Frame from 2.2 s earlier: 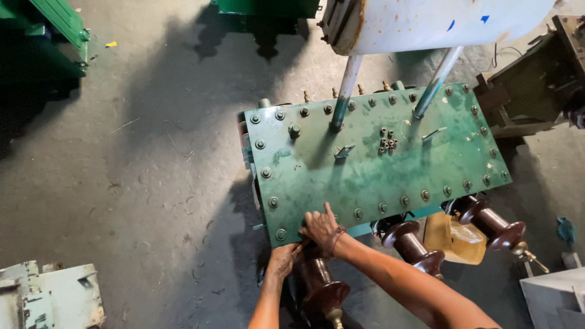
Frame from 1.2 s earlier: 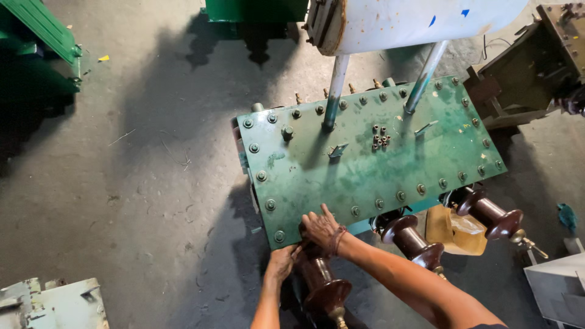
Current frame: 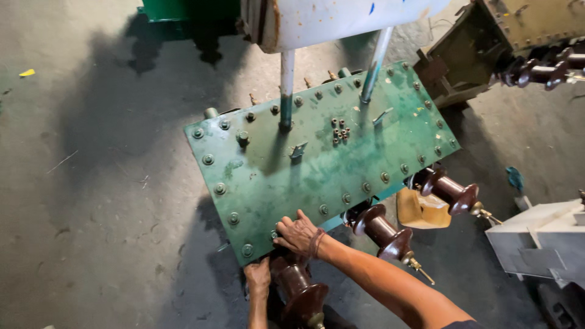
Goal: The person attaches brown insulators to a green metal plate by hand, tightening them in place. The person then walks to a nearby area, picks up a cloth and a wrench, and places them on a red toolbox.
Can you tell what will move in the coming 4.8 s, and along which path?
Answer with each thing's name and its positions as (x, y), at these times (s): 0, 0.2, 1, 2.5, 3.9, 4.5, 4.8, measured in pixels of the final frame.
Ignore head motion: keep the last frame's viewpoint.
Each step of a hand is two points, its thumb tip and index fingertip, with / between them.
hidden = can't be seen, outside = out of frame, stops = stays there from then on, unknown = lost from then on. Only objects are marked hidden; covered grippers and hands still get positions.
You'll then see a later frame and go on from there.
left hand: (268, 255)/(267, 257) (269, 247)/(266, 241) (271, 247)/(263, 238) (273, 252)/(271, 244) (272, 251)/(265, 242) stops

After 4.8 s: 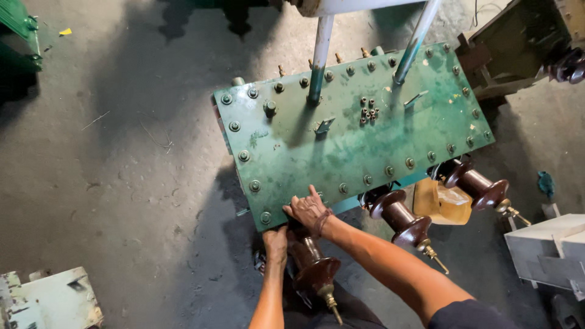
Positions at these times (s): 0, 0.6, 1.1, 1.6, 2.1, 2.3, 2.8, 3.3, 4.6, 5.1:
right hand: (286, 210)/(300, 206) (285, 211)/(293, 206) (286, 214)/(296, 207) (284, 214)/(299, 207) (287, 212)/(297, 207) (288, 210)/(297, 206) (284, 211)/(293, 202) (284, 213)/(294, 206) (298, 207)/(296, 204) (289, 208)/(291, 206)

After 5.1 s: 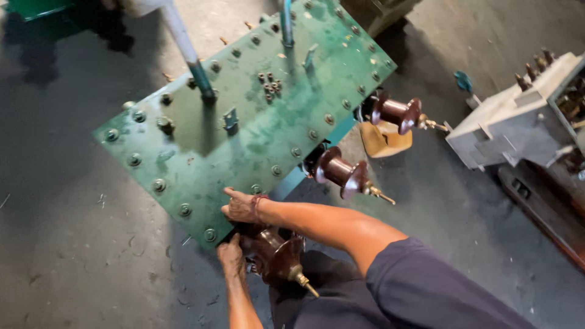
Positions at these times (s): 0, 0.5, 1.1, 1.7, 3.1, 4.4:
left hand: (238, 233)/(233, 224) (237, 234)/(235, 230) (238, 233)/(232, 224) (238, 202)/(232, 197) (258, 198)/(249, 198) (222, 201)/(227, 194)
right hand: (236, 213)/(238, 209) (232, 215)/(231, 211) (232, 215)/(233, 216) (319, 179)/(325, 170) (329, 192)/(339, 184) (228, 188)/(236, 180)

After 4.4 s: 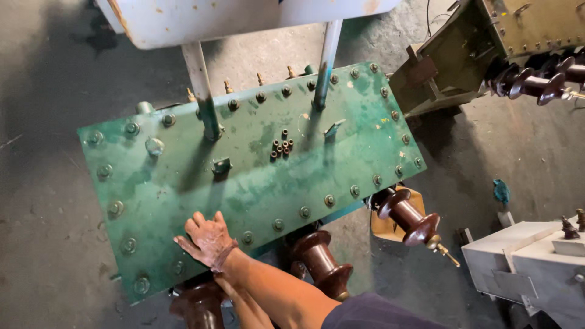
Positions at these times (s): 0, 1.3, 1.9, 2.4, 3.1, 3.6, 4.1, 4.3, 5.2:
left hand: (177, 241)/(183, 237) (184, 240)/(182, 237) (187, 237)/(186, 238) (174, 233)/(188, 226) (177, 233)/(192, 228) (188, 238)/(186, 238) (179, 241)/(182, 237) (181, 242)/(182, 238) (174, 242)/(182, 235)

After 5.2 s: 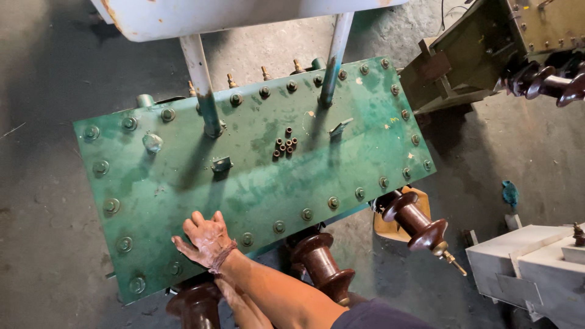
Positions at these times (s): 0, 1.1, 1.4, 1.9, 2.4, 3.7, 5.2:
left hand: (172, 243)/(180, 235) (222, 270)/(229, 263) (214, 253)/(221, 245) (216, 250)/(222, 242) (216, 249)/(220, 241) (235, 247)/(236, 239) (259, 263)/(265, 257)
right hand: (174, 239)/(189, 232) (173, 238)/(188, 233) (172, 240)/(186, 234) (170, 240)/(186, 233) (169, 240)/(184, 235) (168, 236)/(183, 231) (262, 275)/(257, 264)

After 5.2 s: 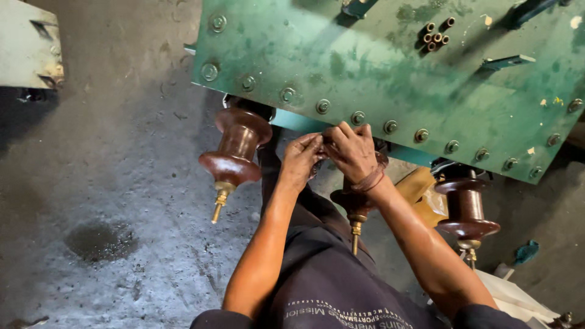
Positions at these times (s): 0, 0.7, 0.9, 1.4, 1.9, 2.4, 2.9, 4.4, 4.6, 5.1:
left hand: (317, 139)/(324, 138) (318, 112)/(325, 111) (321, 109)/(327, 103) (318, 107)/(325, 104) (322, 108)/(329, 104) (327, 129)/(333, 121) (314, 115)/(326, 109) (331, 142)/(338, 141) (326, 136)/(329, 130) (344, 114)/(351, 106)
right hand: (323, 150)/(325, 136) (297, 63)/(318, 48) (294, 61)/(316, 45) (294, 63)/(317, 47) (293, 63)/(317, 48) (303, 59)/(324, 46) (305, 58)/(324, 47) (338, 158)/(345, 146) (350, 115)/(371, 93) (362, 78)/(393, 60)

